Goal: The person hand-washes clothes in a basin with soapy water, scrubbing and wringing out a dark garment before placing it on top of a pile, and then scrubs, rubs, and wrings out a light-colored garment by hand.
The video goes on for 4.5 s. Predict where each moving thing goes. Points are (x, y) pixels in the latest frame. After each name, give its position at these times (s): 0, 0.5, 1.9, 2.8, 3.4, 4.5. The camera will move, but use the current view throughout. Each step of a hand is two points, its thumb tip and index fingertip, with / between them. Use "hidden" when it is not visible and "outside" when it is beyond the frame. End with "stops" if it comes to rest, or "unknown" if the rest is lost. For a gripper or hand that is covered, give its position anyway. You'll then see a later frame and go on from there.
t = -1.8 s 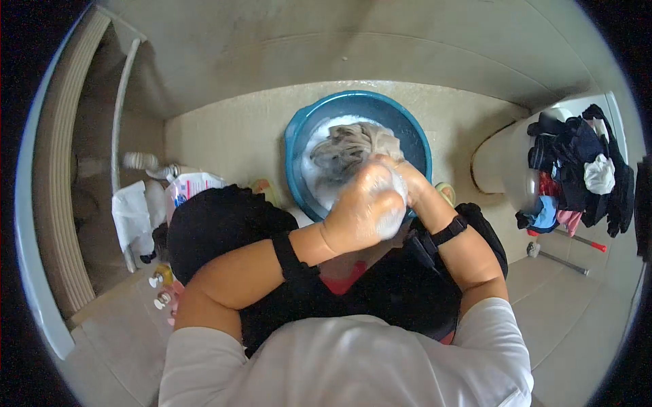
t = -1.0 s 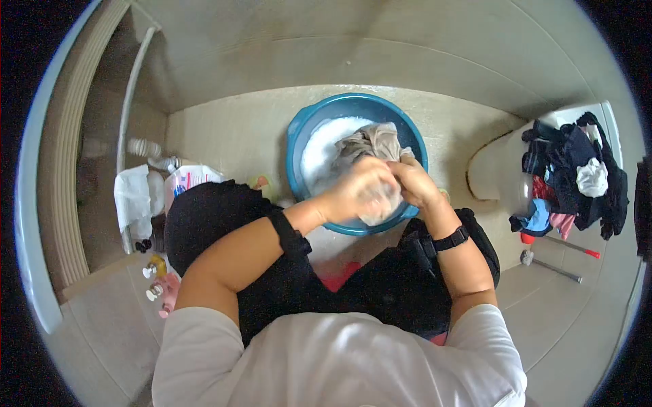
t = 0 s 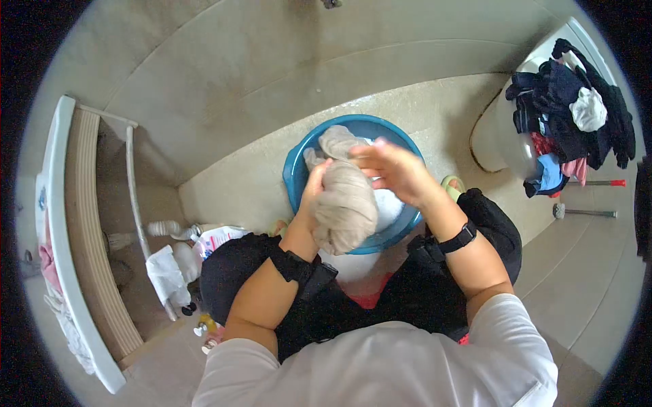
large beige garment: (343, 193) (324, 194) (366, 190) (362, 182) (365, 177) (363, 163)
left hand: (332, 163)/(351, 163) (300, 208)/(315, 204) (367, 202)/(356, 185) (290, 152)/(290, 136) (368, 247)/(380, 244) (313, 170)/(293, 152)
right hand: (376, 138)/(354, 152) (411, 160)/(372, 143) (367, 130)/(371, 118) (435, 135)/(430, 110) (388, 133)/(377, 129) (430, 128)/(413, 127)

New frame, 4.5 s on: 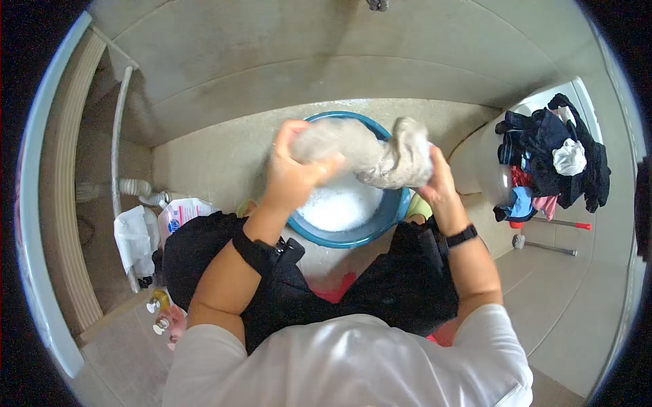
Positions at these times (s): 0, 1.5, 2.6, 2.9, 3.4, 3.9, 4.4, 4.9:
large beige garment: (369, 158) (376, 151) (339, 183) (346, 178) (428, 168) (521, 163) (634, 162) (584, 159)
left hand: (334, 151)/(317, 130) (312, 127)/(309, 120) (367, 244)/(366, 241) (343, 244)/(352, 235) (461, 148)/(458, 128) (504, 216)/(485, 113) (619, 184)/(625, 124) (569, 140)/(561, 144)
right hand: (429, 141)/(412, 137) (457, 141)/(438, 131) (340, 153)/(348, 149) (364, 151)/(354, 159) (376, 184)/(421, 134) (545, 150)/(518, 146) unknown

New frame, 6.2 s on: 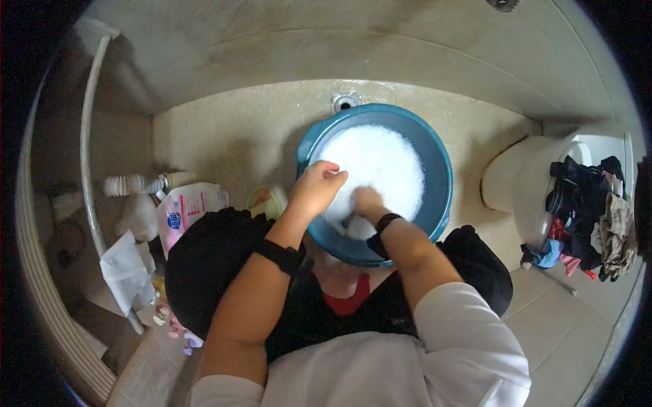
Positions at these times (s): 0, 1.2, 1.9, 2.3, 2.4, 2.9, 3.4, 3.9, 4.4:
small beige garment: hidden (391, 256) (412, 254) (418, 229) (409, 238) (401, 227) (405, 205) (425, 227) (409, 216)
left hand: (344, 172)/(334, 166) (398, 174)/(415, 191) (427, 264)/(433, 253) (407, 216)/(417, 190) (402, 179)/(427, 186) (423, 193)/(428, 197) (413, 178)/(377, 135) (409, 185)/(404, 178) (376, 177)/(368, 140)
right hand: (351, 201)/(355, 193) (408, 231)/(404, 225) (445, 221)/(426, 190) (475, 206)/(472, 185) (434, 212)/(436, 199) (432, 179)/(425, 175) (434, 208)/(430, 198) (472, 223)/(477, 200) (479, 207)/(465, 203)

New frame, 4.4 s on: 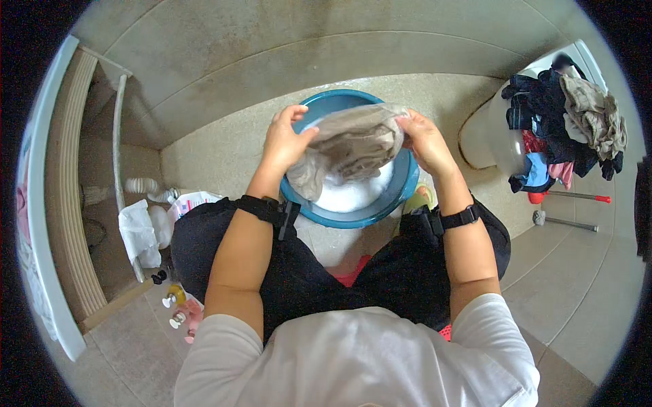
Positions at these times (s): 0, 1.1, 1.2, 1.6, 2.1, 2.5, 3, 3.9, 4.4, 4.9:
small beige garment: (346, 148) (331, 145) (332, 145) (341, 150) (326, 166) (324, 141) (336, 159) (338, 168) (344, 163) (344, 188)
left hand: (316, 129)/(302, 105) (312, 107)/(338, 108) (307, 110)/(325, 112) (307, 175)/(304, 141) (321, 172)/(312, 155) (297, 114)/(324, 135) (345, 138)/(347, 138) (345, 147)/(344, 143) (331, 171)/(330, 164) (353, 166)/(355, 161)
right hand: (395, 116)/(385, 119) (348, 170)/(351, 157) (361, 151)/(360, 152) (364, 147)/(376, 110) (341, 174)/(343, 173) (335, 137)/(311, 110) (344, 124)/(345, 128) (378, 176)/(364, 159) (374, 129)/(376, 125) (347, 150)/(349, 172)

